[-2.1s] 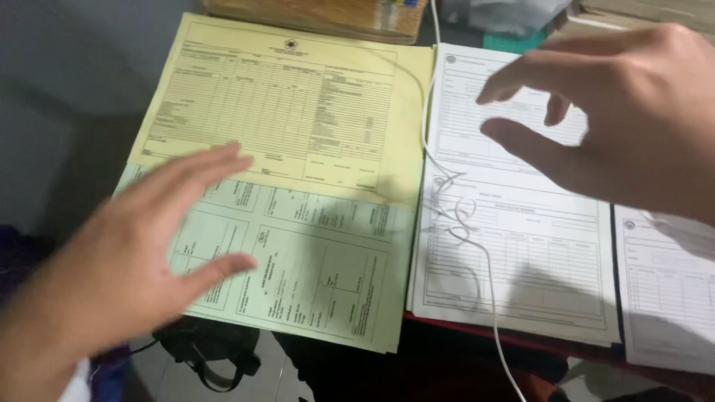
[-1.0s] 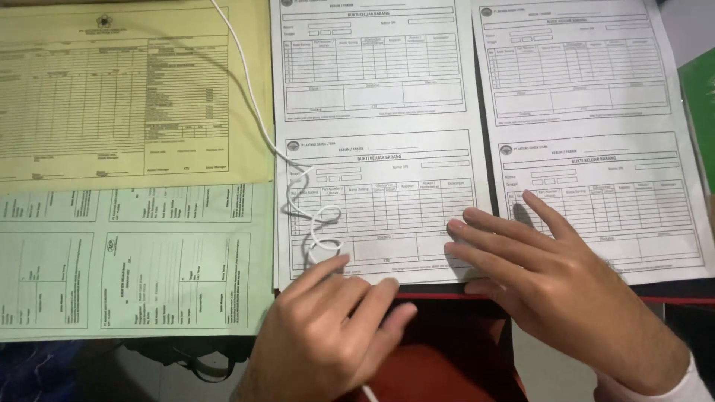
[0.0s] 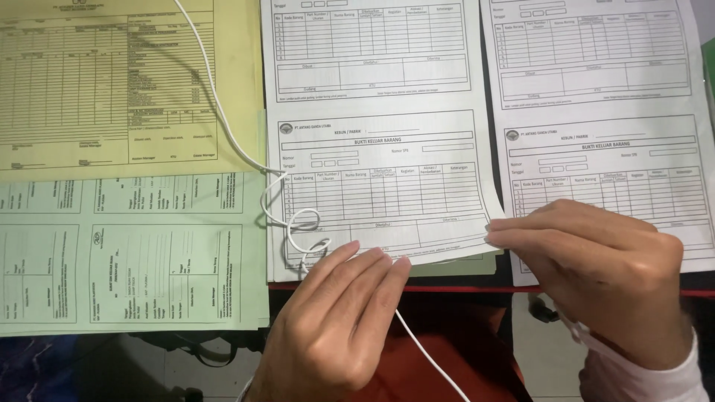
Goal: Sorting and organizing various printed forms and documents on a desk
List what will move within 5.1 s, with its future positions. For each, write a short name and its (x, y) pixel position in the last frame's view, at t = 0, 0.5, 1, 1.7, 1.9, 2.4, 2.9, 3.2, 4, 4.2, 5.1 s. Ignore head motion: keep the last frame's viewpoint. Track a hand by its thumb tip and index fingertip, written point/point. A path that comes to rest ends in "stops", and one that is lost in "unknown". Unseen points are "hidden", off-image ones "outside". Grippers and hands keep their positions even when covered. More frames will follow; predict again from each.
white goods-issue form sheet: (374, 106) (370, 105) (380, 97) (522, 116) (580, 134) (578, 135) (571, 125) (566, 115) stops
green bulldozer checklist sheet: hidden hidden hidden (374, 108) (374, 108) (374, 108) (374, 108) (374, 108) (374, 108) (374, 108) (336, 186)
left hand: (399, 276)/(405, 265) (393, 264)/(406, 253) (420, 274)/(424, 255) (484, 325)/(463, 283) (520, 328)/(487, 272) (577, 327)/(635, 233) (587, 294)/(648, 227) (594, 290)/(644, 221) (389, 271)/(383, 266) (336, 294)/(323, 261) (236, 348)/(234, 365)
right hand: (506, 232)/(492, 235) (512, 257)/(520, 236) (549, 252)/(545, 191) (699, 234)/outside outside outside outside (669, 222)/(671, 205) (619, 236)/(616, 231) (504, 268)/(506, 260) (417, 320)/(394, 318)

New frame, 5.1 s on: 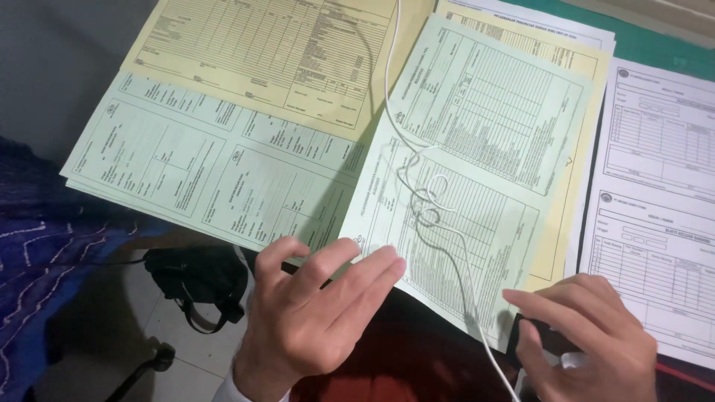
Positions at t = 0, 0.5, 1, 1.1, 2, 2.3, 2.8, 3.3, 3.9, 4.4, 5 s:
green bulldozer checklist sheet: (469, 179) (417, 186) (277, 196) (261, 200) (168, 195) (245, 172) (231, 138) (188, 151) (265, 154) (264, 157) (228, 117)
left hand: (403, 259)/(395, 273) (345, 282)/(342, 280) (140, 255)/(97, 248) (86, 236)/(62, 247) outside outside (102, 194)/(11, 188) (53, 212)/outside (110, 202)/(34, 195) (130, 202)/(41, 200) (166, 213)/(164, 174)
right hand: (523, 306)/(508, 295) (458, 319)/(462, 321) (509, 298)/(504, 291) (506, 301)/(497, 275) (134, 112)/(86, 56) (189, 69)/(165, 30) (227, 72)/(214, 37) (176, 71)/(147, 35) (245, 69)/(222, 44) (254, 79)/(229, 45) (293, 213)/(265, 180)

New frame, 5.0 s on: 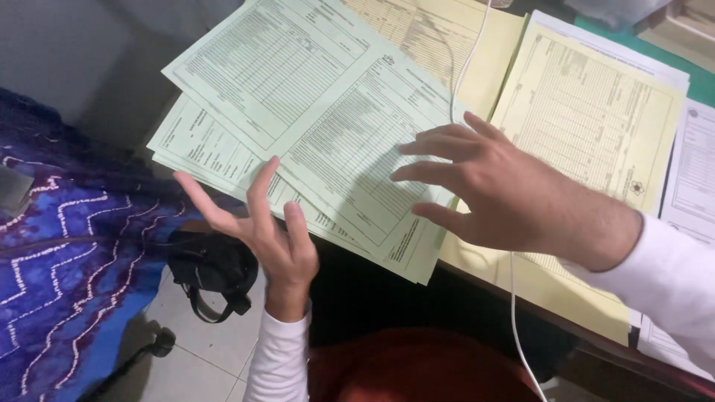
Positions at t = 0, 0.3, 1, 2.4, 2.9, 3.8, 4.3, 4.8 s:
green bulldozer checklist sheet: (324, 112) (330, 136) stops
left hand: (289, 202)/(278, 163) (257, 203)/(189, 184) (225, 165)/(137, 161) (268, 178)/(174, 173) (603, 291)/(612, 271) (601, 261)/(613, 266) (600, 254)/(599, 257) (587, 256)/(598, 254)
right hand: (416, 216)/(391, 180) (398, 128)/(382, 85) outside unknown

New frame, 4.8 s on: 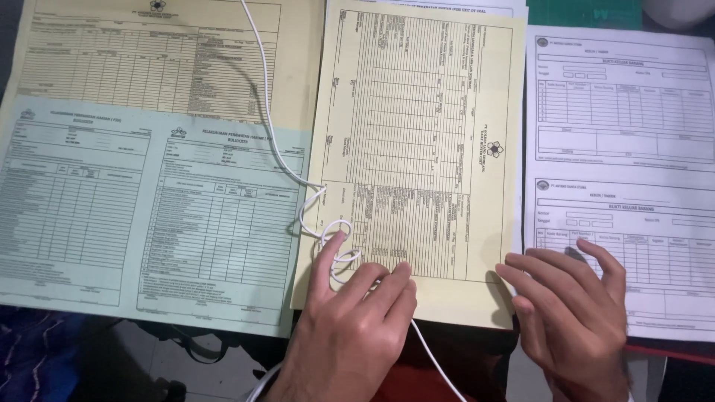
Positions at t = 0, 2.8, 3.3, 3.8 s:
yellow form sheet: (413, 159) (406, 147) (375, 144) (420, 207)
left hand: (400, 288)/(406, 285) (433, 325)/(427, 313) (406, 318)/(414, 327) (440, 390)/(436, 393)

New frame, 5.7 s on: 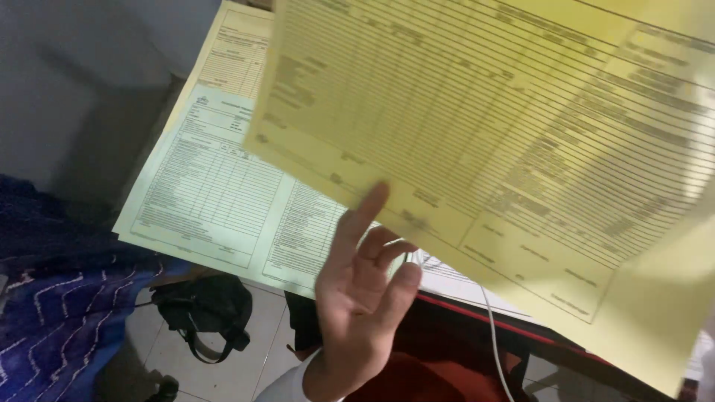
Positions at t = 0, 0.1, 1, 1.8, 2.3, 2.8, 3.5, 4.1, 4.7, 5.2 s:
yellow form sheet: (497, 134) (400, 126) (255, 103) (306, 93) stops
left hand: (413, 269)/(377, 197) (345, 254)/(307, 194) (265, 147)/(228, 116) (290, 155)/(255, 120) (440, 235)/(443, 222) (525, 294)/(521, 285) (508, 294)/(516, 289) (497, 307)/(503, 298) (501, 318)/(499, 307) (502, 318)/(506, 302)

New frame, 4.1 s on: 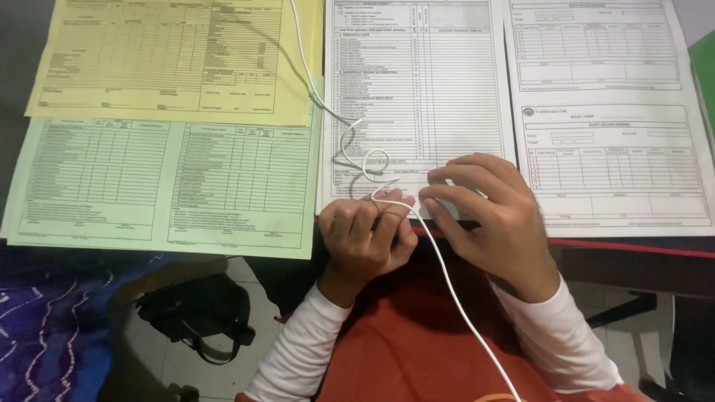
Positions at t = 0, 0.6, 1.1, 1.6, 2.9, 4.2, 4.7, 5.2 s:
white inspection checklist sheet: (416, 78) (416, 78) (416, 78) (418, 104) (562, 110) (594, 110) stops
green bulldozer checklist sheet: hidden hidden hidden hidden (387, 96) (387, 96) (397, 93) (396, 114)
left hand: (400, 215)/(407, 205) (404, 224)/(404, 214) (408, 225)/(412, 209) (431, 234)/(422, 208) (547, 217)/(550, 213) (485, 207)/(493, 189) (470, 208)/(480, 191) (457, 244)/(446, 247)
right hand: (426, 195)/(429, 194) (433, 211)/(432, 209) (438, 215)/(435, 213) (471, 238)/(466, 205) (714, 237)/(681, 205) (575, 227)/(607, 204) (561, 205)/(569, 197) (509, 218)/(473, 223)

